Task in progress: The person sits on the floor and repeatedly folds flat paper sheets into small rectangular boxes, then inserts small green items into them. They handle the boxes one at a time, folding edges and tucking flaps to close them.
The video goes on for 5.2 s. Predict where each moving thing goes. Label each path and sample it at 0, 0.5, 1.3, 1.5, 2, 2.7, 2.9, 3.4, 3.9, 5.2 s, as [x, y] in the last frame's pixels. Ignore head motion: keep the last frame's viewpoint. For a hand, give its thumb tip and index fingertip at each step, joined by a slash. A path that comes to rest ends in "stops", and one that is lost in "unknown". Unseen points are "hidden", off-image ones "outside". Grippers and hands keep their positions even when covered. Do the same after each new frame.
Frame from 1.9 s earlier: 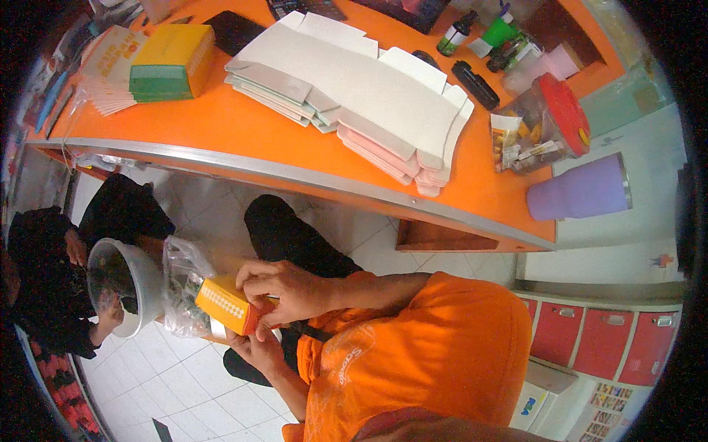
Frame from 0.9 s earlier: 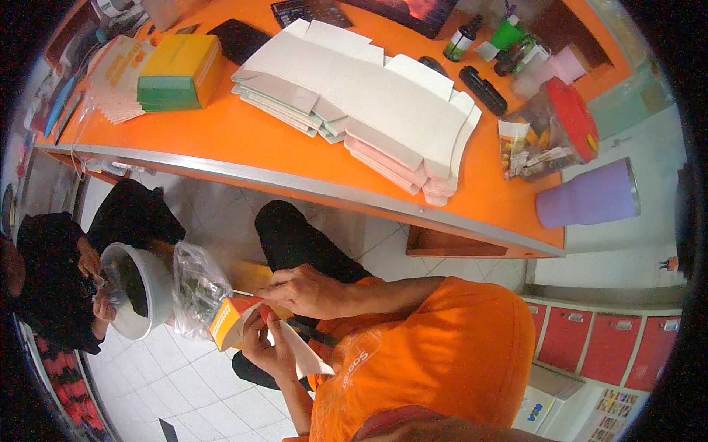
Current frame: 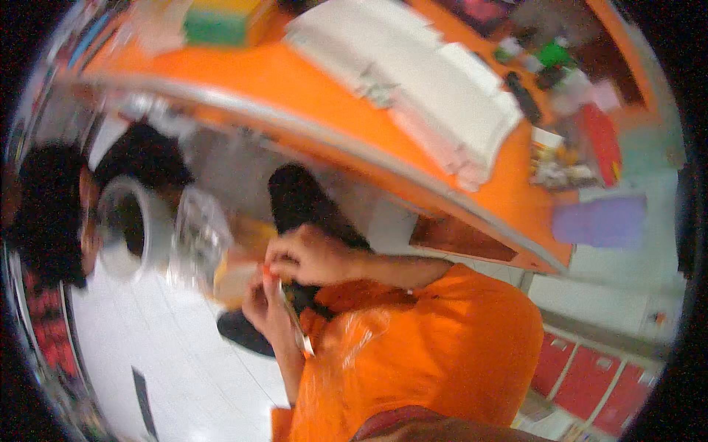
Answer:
printed paper food box: [249, 287] [235, 270] [235, 277] [233, 280] [256, 266] [263, 299] [268, 315] [274, 275] [270, 281] [245, 288]
left hand: [269, 276]/[273, 272] [260, 264]/[255, 256] [247, 267]/[223, 259] [247, 267]/[221, 258] [319, 300]/[297, 288] [319, 303]/[316, 299] [312, 300]/[310, 297] [310, 297]/[318, 299] [310, 296]/[318, 296] [299, 293]/[290, 290]
right hand: [273, 272]/[273, 264] [268, 257]/[265, 254] [260, 282]/[265, 262] [260, 289]/[254, 261] [288, 268]/[290, 256] [322, 286]/[295, 277] [323, 287]/[294, 284] [319, 282]/[310, 275] [315, 291]/[304, 278] [301, 289]/[300, 286]

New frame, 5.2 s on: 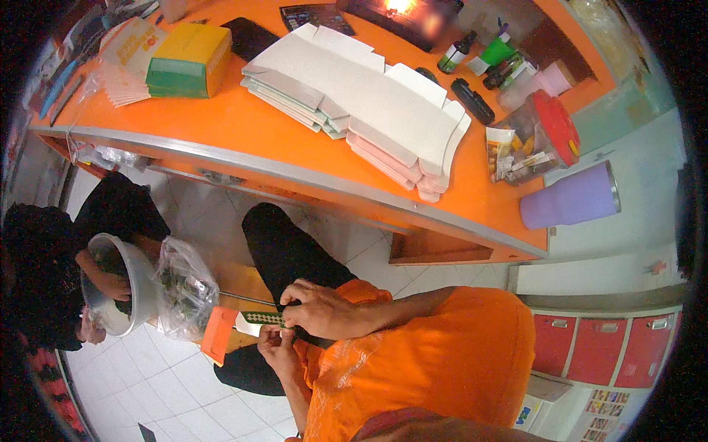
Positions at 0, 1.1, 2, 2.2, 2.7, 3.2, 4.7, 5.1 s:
printed paper food box: [238, 329] [249, 336] [238, 319] [234, 322] [222, 322] [224, 326] [247, 322] [278, 346]
left hand: [291, 327]/[282, 326] [230, 343]/[224, 326] [218, 339]/[223, 323] [231, 320]/[230, 318] [231, 312]/[227, 309] [233, 314]/[230, 310] [247, 330]/[242, 326] [235, 351]/[224, 327]
right hand: [292, 322]/[290, 319] [276, 358]/[242, 323] [267, 325]/[250, 323] [261, 308]/[250, 302] [242, 291]/[235, 285] [244, 307]/[240, 299] [257, 318]/[230, 299] [268, 314]/[241, 305]

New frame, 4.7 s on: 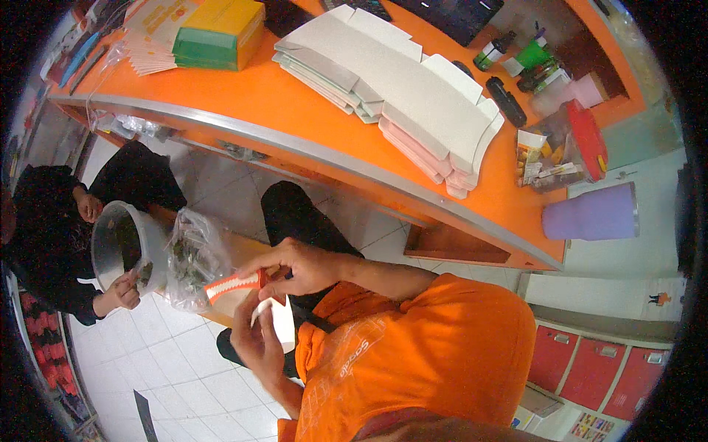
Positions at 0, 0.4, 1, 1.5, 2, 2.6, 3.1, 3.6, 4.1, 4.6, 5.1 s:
printed paper food box: [257, 301] [287, 328] [293, 334] [283, 330] [280, 323] [290, 316] [308, 330] [243, 245] [178, 20] [200, 17] [185, 44]
left hand: [256, 309]/[251, 304] [242, 329]/[233, 304] [231, 318]/[244, 310] [217, 322]/[233, 315] [259, 328]/[262, 326] [288, 329]/[261, 320] [276, 326]/[273, 323] [239, 257]/[200, 248] [141, 11]/outside outside/[150, 7] [132, 49]/[119, 55]
right hand: [267, 298]/[242, 277] [279, 295]/[253, 283] [259, 296]/[255, 292] [263, 301]/[261, 297] [285, 303]/[278, 297] [292, 312]/[274, 292] [296, 307]/[296, 294] [303, 269]/[253, 227] [169, 90]/outside [206, 37]/[189, 3] [209, 59]/[174, 37]

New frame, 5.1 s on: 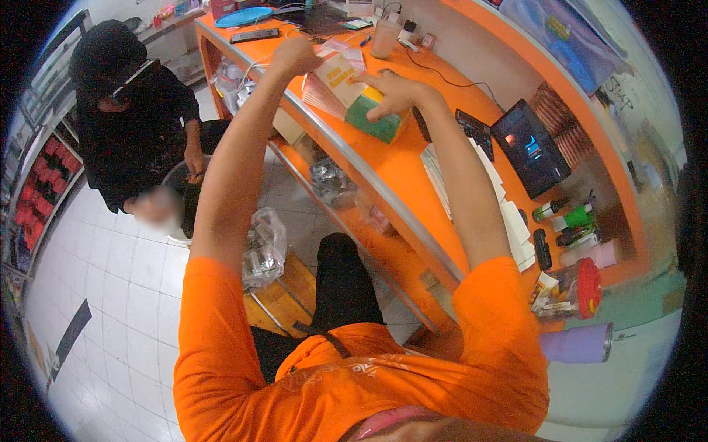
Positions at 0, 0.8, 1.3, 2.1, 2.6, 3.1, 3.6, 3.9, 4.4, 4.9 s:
printed paper food box blank: [494, 204] [494, 204] [494, 204] [515, 127] [270, 297] [252, 296] [275, 312] [275, 315] [273, 325] [267, 319]
left hand: [320, 62]/[305, 56] [348, 87]/[352, 75] [372, 216]/[373, 205] [403, 209]/[405, 175] [284, 301]/[274, 318] [273, 302]/[269, 296] [305, 308]/[297, 306] [308, 314]/[302, 314] [308, 319]/[300, 311] [291, 310]/[293, 307]
right hand: [375, 121]/[355, 81] [352, 115]/[366, 80] [419, 132]/[436, 107] [525, 182]/[524, 166] [299, 358]/[300, 351] [315, 297]/[313, 282] [327, 297]/[327, 294] [326, 304]/[326, 300] [320, 310]/[321, 308] [314, 315]/[324, 308]

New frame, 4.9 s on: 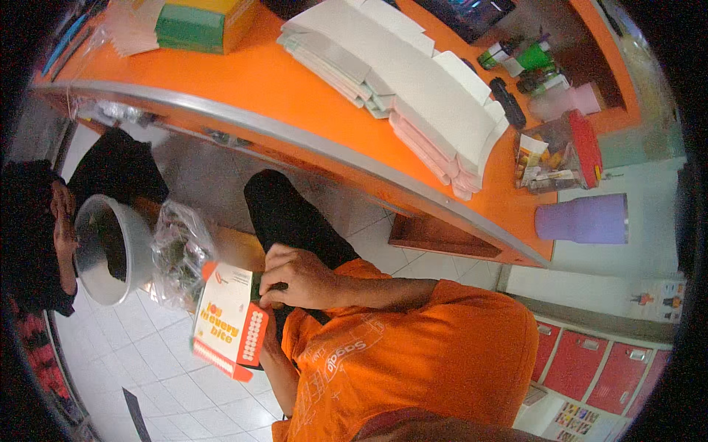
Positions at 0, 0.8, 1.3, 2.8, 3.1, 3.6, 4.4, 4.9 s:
printed paper food box blank: [234, 316] [221, 265] [235, 325] [245, 282] [245, 282] [240, 287] [218, 292] [240, 295]
left hand: [250, 292]/[251, 285] [284, 298]/[274, 293] [269, 298]/[266, 297] [282, 297]/[287, 293] [282, 296]/[282, 290] [281, 298]/[278, 293] [276, 302]/[248, 288] [222, 312]/[217, 292]
right hand: [265, 300]/[270, 286] [271, 274]/[266, 265] [278, 290]/[259, 279] [287, 289]/[283, 279] [285, 289]/[282, 281] [284, 293]/[284, 286] [268, 307]/[279, 281] [274, 306]/[256, 295]

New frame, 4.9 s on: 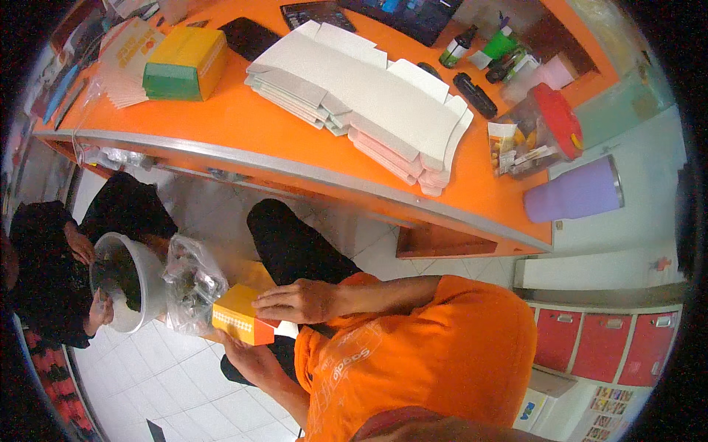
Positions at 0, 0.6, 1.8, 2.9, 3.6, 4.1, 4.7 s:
printed paper food box blank: [248, 316] [247, 319] [251, 311] [240, 309] [248, 326] [259, 333] [250, 327]
left hand: [229, 330]/[224, 314] [244, 321]/[234, 317] [264, 308]/[260, 305] [256, 311]/[250, 304] [281, 312]/[265, 308] [267, 319]/[259, 321] [264, 318]/[261, 320]
right hand: [276, 321]/[257, 312] [263, 303]/[254, 296] [271, 305]/[269, 298] [268, 325]/[270, 303] [270, 304]/[262, 292] [278, 314]/[257, 311] [271, 320]/[267, 316]

